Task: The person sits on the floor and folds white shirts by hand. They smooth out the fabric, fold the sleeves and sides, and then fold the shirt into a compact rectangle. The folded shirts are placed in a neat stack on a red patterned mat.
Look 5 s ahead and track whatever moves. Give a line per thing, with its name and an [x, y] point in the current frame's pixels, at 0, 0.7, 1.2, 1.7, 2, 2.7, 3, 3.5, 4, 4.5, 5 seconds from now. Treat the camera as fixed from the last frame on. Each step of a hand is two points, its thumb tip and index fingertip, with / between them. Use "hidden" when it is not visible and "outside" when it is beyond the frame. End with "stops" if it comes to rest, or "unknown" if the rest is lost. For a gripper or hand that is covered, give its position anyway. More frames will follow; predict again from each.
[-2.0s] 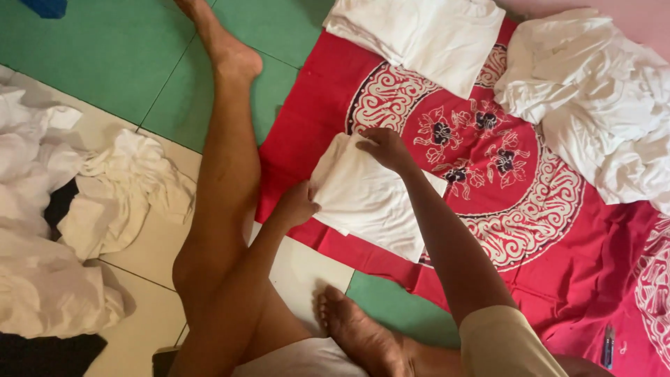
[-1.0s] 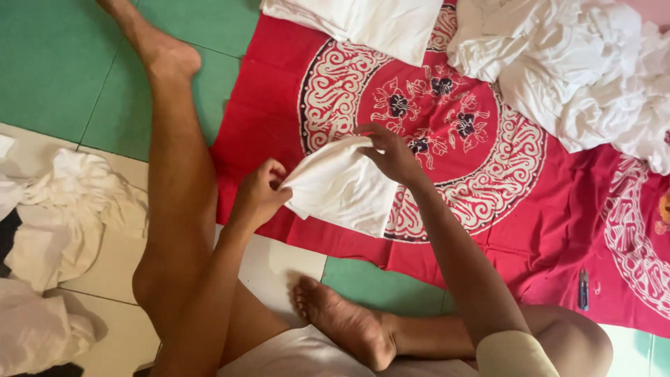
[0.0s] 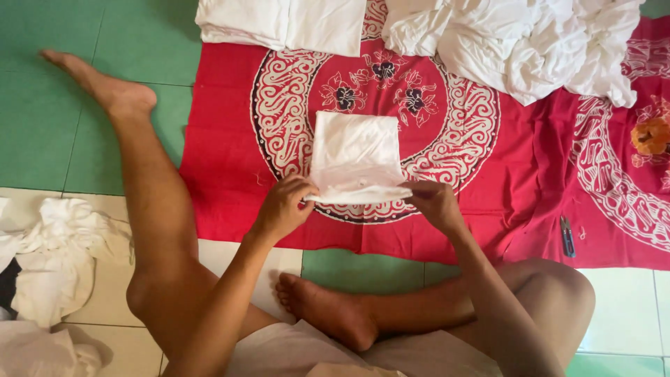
folded white T-shirt: [357, 159] [356, 169] [356, 170] [356, 169] [356, 172] [355, 172] [355, 176] [357, 172] [358, 178] [354, 177] [361, 173]
left hand: [311, 198]/[318, 195] [321, 188]/[313, 185] [321, 184]/[312, 184] [318, 198]/[313, 195] [321, 206]/[305, 196] [314, 133]/[305, 124] [326, 120]/[320, 112] [352, 126]/[355, 115] [359, 143]/[363, 123] [360, 144]/[363, 122] [350, 133]/[359, 118]
right hand: [405, 200]/[401, 186] [390, 191]/[397, 185] [394, 188]/[399, 186] [396, 207]/[398, 202] [391, 207]/[396, 205] [395, 116]/[401, 112] [395, 116]/[400, 111] [388, 123]/[391, 106] [358, 148]/[363, 121] [352, 179]/[366, 152] [377, 232]/[372, 233]

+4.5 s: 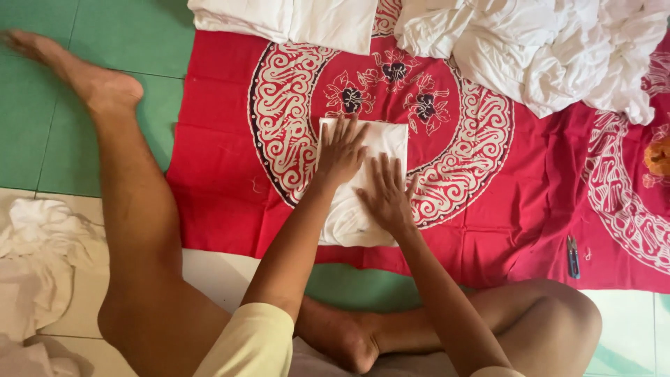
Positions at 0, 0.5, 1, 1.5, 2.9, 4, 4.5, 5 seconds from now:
left hand: [366, 148]/[370, 125] [355, 135]/[366, 120] [355, 136]/[353, 126] [305, 197]/[298, 187] [367, 249]/[366, 236] [366, 238]/[368, 234] [364, 245]/[363, 242] [368, 240]/[367, 238]
right hand: [356, 189]/[372, 159] [379, 244]/[373, 244] [383, 225]/[384, 223] [419, 191]/[433, 177] [389, 252]/[394, 235] [380, 245]/[386, 232] [380, 239]/[384, 238] [381, 235]/[383, 235]

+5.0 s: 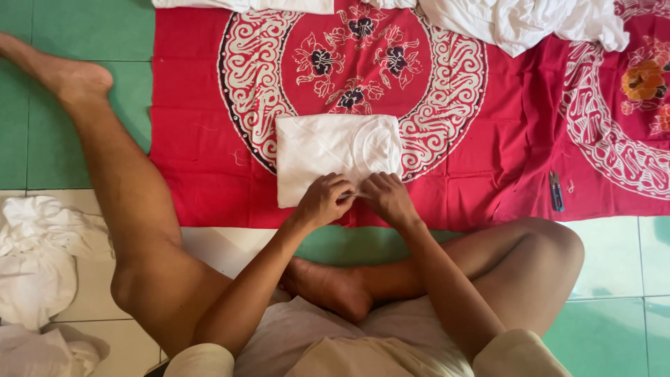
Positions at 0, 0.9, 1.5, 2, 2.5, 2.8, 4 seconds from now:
left hand: [352, 198]/[350, 195] [377, 181]/[373, 175] [378, 192]/[370, 178] [350, 199]/[346, 199] [350, 201]/[346, 206] [350, 199]/[346, 203] [365, 200]/[368, 196]
right hand: [365, 192]/[367, 191] [411, 190]/[402, 184] [372, 195]/[395, 167] [376, 195]/[379, 178] [365, 195]/[367, 193] [364, 197]/[369, 188] [385, 188]/[403, 169]

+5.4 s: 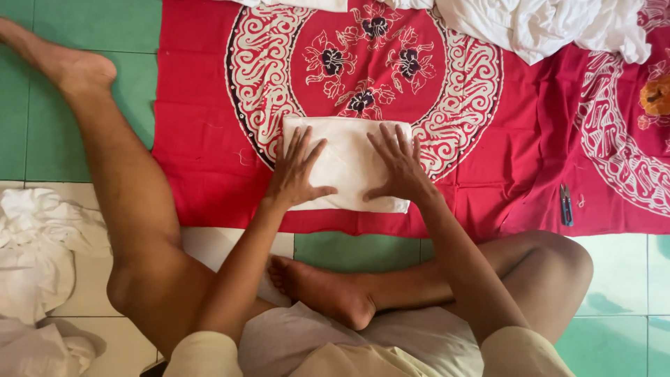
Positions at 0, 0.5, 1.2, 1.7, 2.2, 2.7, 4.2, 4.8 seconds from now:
folded white T-shirt: [347, 164] [346, 165] [347, 166] [348, 162] outside outside outside outside
crumpled white T-shirt: [478, 21] [478, 21] [478, 21] [478, 21] [478, 21] [478, 21] outside outside
left hand: [340, 193]/[325, 140] [319, 210]/[312, 140] [301, 159]/[289, 143] [290, 148]/[287, 132] [310, 56]/[282, 50] outside [284, 129]/[268, 100] [282, 126]/[264, 98]
right hand: [361, 201]/[368, 134] [384, 217]/[393, 142] [390, 167]/[400, 158] [396, 158]/[400, 141] outside outside outside [481, 31]/[480, 25]

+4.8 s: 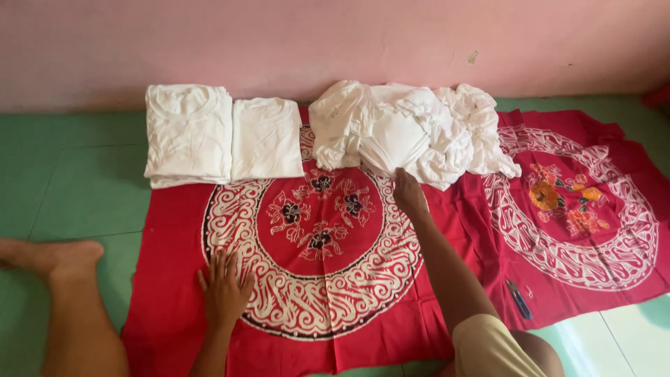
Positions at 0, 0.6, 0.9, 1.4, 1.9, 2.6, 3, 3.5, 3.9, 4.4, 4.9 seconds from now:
crumpled white T-shirt: [392, 139] [399, 164] [396, 179] [391, 147] stops
crumpled white T-shirt: [445, 147] [445, 147] [445, 147] [445, 147] [444, 142] [447, 147] [437, 177] [441, 185] [443, 180] [446, 180] [445, 186]
right hand: [397, 176]/[396, 172] [424, 216]/[423, 214] [411, 247]/[405, 242] [388, 211]/[408, 179] [416, 157]/[425, 136] [438, 163]/[449, 154] [435, 194]/[424, 183] [441, 197]/[455, 178] [461, 175]/[458, 190] [472, 168]/[476, 170] [437, 209]/[440, 215]

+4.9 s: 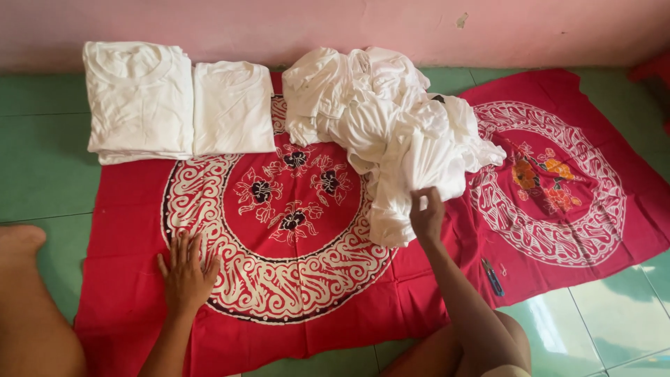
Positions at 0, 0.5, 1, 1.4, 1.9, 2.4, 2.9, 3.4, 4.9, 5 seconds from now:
crumpled white T-shirt: [314, 94] [314, 94] [317, 90] [322, 86] [339, 141] [291, 184] [273, 191] [278, 189] [298, 167] [300, 163]
crumpled white T-shirt: [367, 124] [367, 124] [367, 124] [367, 124] [367, 124] [367, 124] [347, 133] [392, 134] [417, 106] [421, 106]
crumpled white T-shirt: [424, 168] [429, 169] [436, 155] [439, 154] [433, 161] [408, 179] [408, 179] [408, 179] [437, 145] [438, 147]
left hand: [217, 258]/[199, 233] [265, 211]/[260, 206] [308, 120]/[310, 114] [323, 109]/[321, 109] [318, 167]/[323, 181] [199, 235]/[196, 244] [191, 258]/[194, 265] [201, 266]/[207, 261] [265, 208]/[260, 200] [263, 207]/[259, 198]
right hand: [414, 191]/[418, 197] [390, 211]/[412, 175] [385, 210]/[410, 172] [387, 204]/[410, 169] [378, 210]/[405, 171] [356, 206]/[386, 173] [312, 188]/[319, 178] [434, 119]/[440, 126] [454, 120]/[452, 113] [454, 127]/[458, 112]

